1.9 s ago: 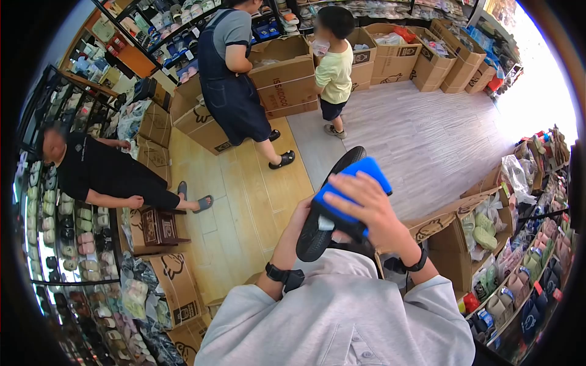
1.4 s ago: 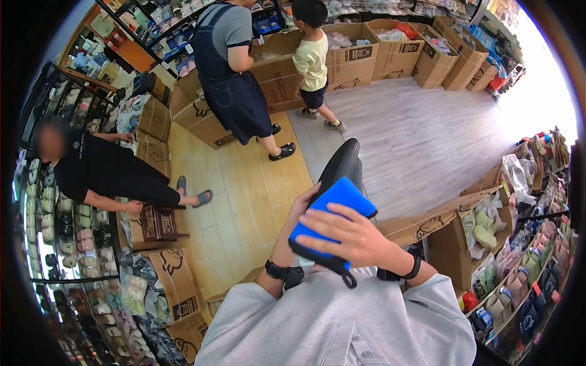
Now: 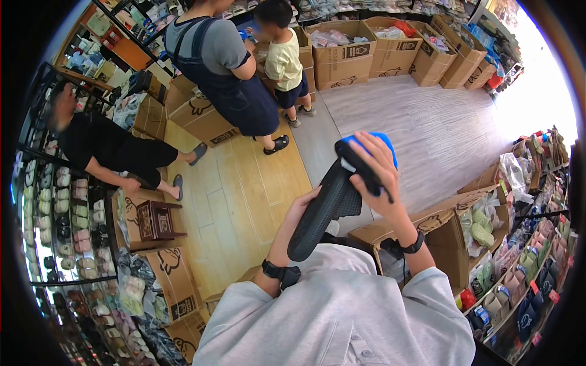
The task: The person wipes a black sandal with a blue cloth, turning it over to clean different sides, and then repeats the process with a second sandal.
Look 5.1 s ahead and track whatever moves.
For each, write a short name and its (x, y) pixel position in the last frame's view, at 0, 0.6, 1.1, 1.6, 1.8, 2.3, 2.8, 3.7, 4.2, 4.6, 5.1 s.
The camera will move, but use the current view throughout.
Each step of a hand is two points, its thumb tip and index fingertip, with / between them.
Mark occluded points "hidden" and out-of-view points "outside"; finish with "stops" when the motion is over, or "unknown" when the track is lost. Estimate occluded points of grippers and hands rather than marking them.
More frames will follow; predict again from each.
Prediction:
black sandal: (328, 201) (328, 201) (323, 205) (318, 211) (321, 208) (323, 214) (327, 216) (331, 199) (335, 204) (343, 188) (335, 204)
blue cloth with black trim: (368, 159) (365, 156) (344, 207) (356, 193) (346, 210) (351, 207) (376, 181) (344, 218) (383, 180) (345, 225) (366, 199)
left hand: (317, 187)/(332, 191) (319, 184)/(334, 188) (326, 216)/(322, 194) (311, 201)/(324, 196) (322, 223)/(323, 200) (326, 221)/(330, 191) (320, 198)/(338, 184) (321, 199)/(330, 190) (331, 185)/(346, 189) (332, 179)/(348, 192) (331, 188)/(346, 193)
right hand: (349, 175)/(352, 142) (351, 175)/(356, 139) (327, 247)/(312, 216) (328, 232)/(326, 192) (327, 255)/(314, 223) (322, 248)/(316, 213) (351, 209)/(356, 170) (326, 252)/(312, 229) (356, 199)/(363, 167) (335, 253)/(313, 238) (336, 232)/(335, 200)

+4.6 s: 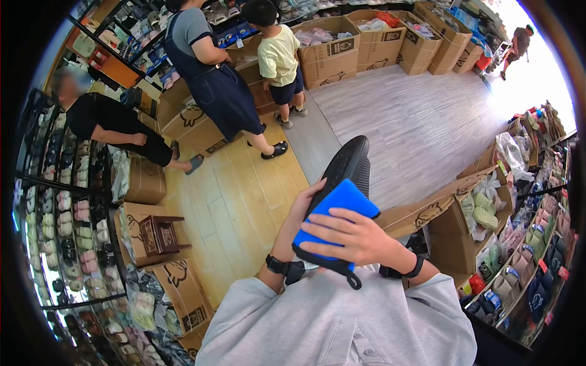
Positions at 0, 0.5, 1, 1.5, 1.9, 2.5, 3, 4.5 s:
black sandal: (334, 186) (328, 202) (327, 203) (324, 199) (327, 199) (320, 205) (325, 202) (325, 202)
blue cloth with black trim: (336, 223) (355, 195) (371, 175) (347, 206) (343, 208) (358, 190) (352, 202) (360, 185)
left hand: (322, 177)/(340, 189) (322, 186)/(338, 190) (318, 184)/(334, 188) (319, 182)/(336, 191) (324, 202)/(330, 194) (313, 186)/(328, 192) (319, 187)/(333, 189) (319, 184)/(334, 185)
right hand: (329, 252)/(305, 238) (328, 231)/(323, 199) (345, 198)/(345, 165) (329, 248)/(315, 218) (320, 248)/(309, 218) (332, 219)/(329, 187) (330, 236)/(319, 208) (339, 214)/(334, 184)

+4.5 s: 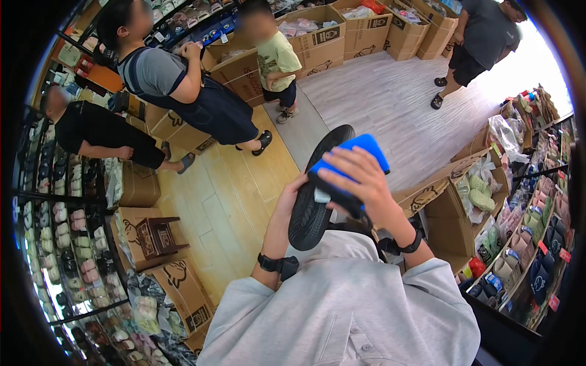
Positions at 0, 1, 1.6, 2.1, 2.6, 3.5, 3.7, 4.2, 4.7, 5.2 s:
blue cloth with black trim: (350, 170) (342, 197) (347, 187) (357, 176) (359, 168) (337, 203) (347, 188) (343, 197) (337, 204) (334, 208)
left hand: (308, 172)/(323, 173) (312, 186)/(322, 175) (307, 185)/(322, 180) (302, 178)/(321, 180) (302, 177)/(319, 176) (299, 176)/(319, 177) (302, 177)/(319, 178) stops
right hand: (329, 202)/(321, 171) (318, 238)/(307, 210) (321, 230)/(314, 199) (327, 210)/(328, 174) (334, 204)/(335, 166) (325, 240)/(307, 227) (339, 222)/(323, 203) (333, 227)/(317, 215) (326, 238)/(310, 223) (316, 247)/(303, 225)

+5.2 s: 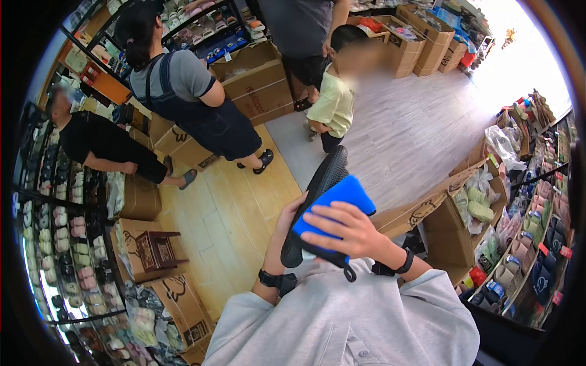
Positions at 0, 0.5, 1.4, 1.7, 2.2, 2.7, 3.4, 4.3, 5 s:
black sandal: (313, 201) (313, 215) (318, 214) (315, 216) (316, 216) (312, 215) (308, 213) (310, 218) (299, 225)
blue cloth with black trim: (333, 217) (349, 197) (343, 206) (350, 190) (355, 181) (349, 183) (341, 189) (343, 185) (328, 196)
left hand: (304, 194)/(320, 196) (304, 201)/(319, 203) (309, 209)/(320, 206) (307, 204)/(322, 206) (308, 198)/(324, 202) (306, 200)/(321, 206) (308, 217)/(315, 204) (307, 216)/(319, 207) (295, 213)/(307, 207)
right hand: (316, 254)/(304, 233) (322, 232)/(322, 200) (321, 248)/(311, 217) (323, 223)/(321, 191) (332, 206)/(331, 178) (328, 216)/(325, 187) (317, 222)/(314, 194) (327, 212)/(321, 187) (312, 227)/(303, 202)

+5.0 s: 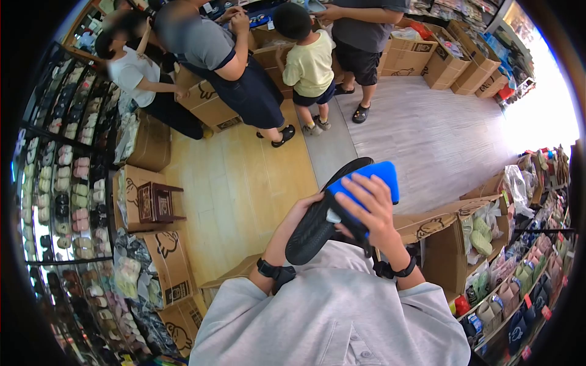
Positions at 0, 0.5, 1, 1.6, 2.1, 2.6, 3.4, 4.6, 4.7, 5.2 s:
black sandal: (321, 214) (298, 213) (262, 204) (243, 196) (221, 197) (222, 183) (208, 180) (224, 188) stops
blue cloth with black trim: (363, 193) (331, 166) (279, 169) (255, 174) (221, 186) (200, 207) (206, 160) (230, 173) (233, 172) (228, 168)
left hand: (320, 201)/(333, 197) (292, 197)/(306, 195) (262, 207)/(262, 191) (243, 203)/(242, 179) (213, 183)/(230, 183) (216, 189)/(231, 181) (204, 170)/(219, 163) (221, 173)/(233, 173) stops
right hand: (337, 221)/(338, 194) (316, 193)/(312, 164) (277, 203)/(255, 183) (252, 201)/(224, 181) (220, 217)/(198, 199) (202, 234)/(178, 225) (207, 198)/(185, 173) (223, 207)/(206, 181) (225, 207)/(208, 181) (223, 199)/(200, 170)

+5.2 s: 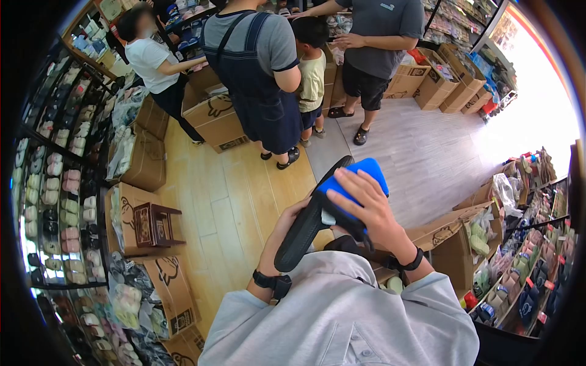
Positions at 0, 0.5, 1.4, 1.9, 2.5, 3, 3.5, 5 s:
black sandal: (310, 216) (303, 220) (285, 228) (289, 228) (294, 228) (298, 230) (301, 229) (334, 202)
blue cloth with black trim: (353, 192) (336, 212) (314, 225) (314, 225) (325, 216) (332, 208) (342, 204) (336, 232)
left hand: (304, 200)/(320, 200) (303, 230)/(300, 204) (289, 237)/(283, 211) (291, 235)/(285, 211) (296, 237)/(292, 213) (287, 218)/(297, 214) (297, 221)/(304, 212) (323, 196)/(334, 210)
right hand: (336, 223)/(326, 194) (326, 244)/(306, 225) (301, 264)/(284, 239) (301, 263)/(283, 237) (308, 255)/(293, 231) (313, 248)/(302, 220) (323, 241)/(313, 212) (326, 262)/(304, 251)

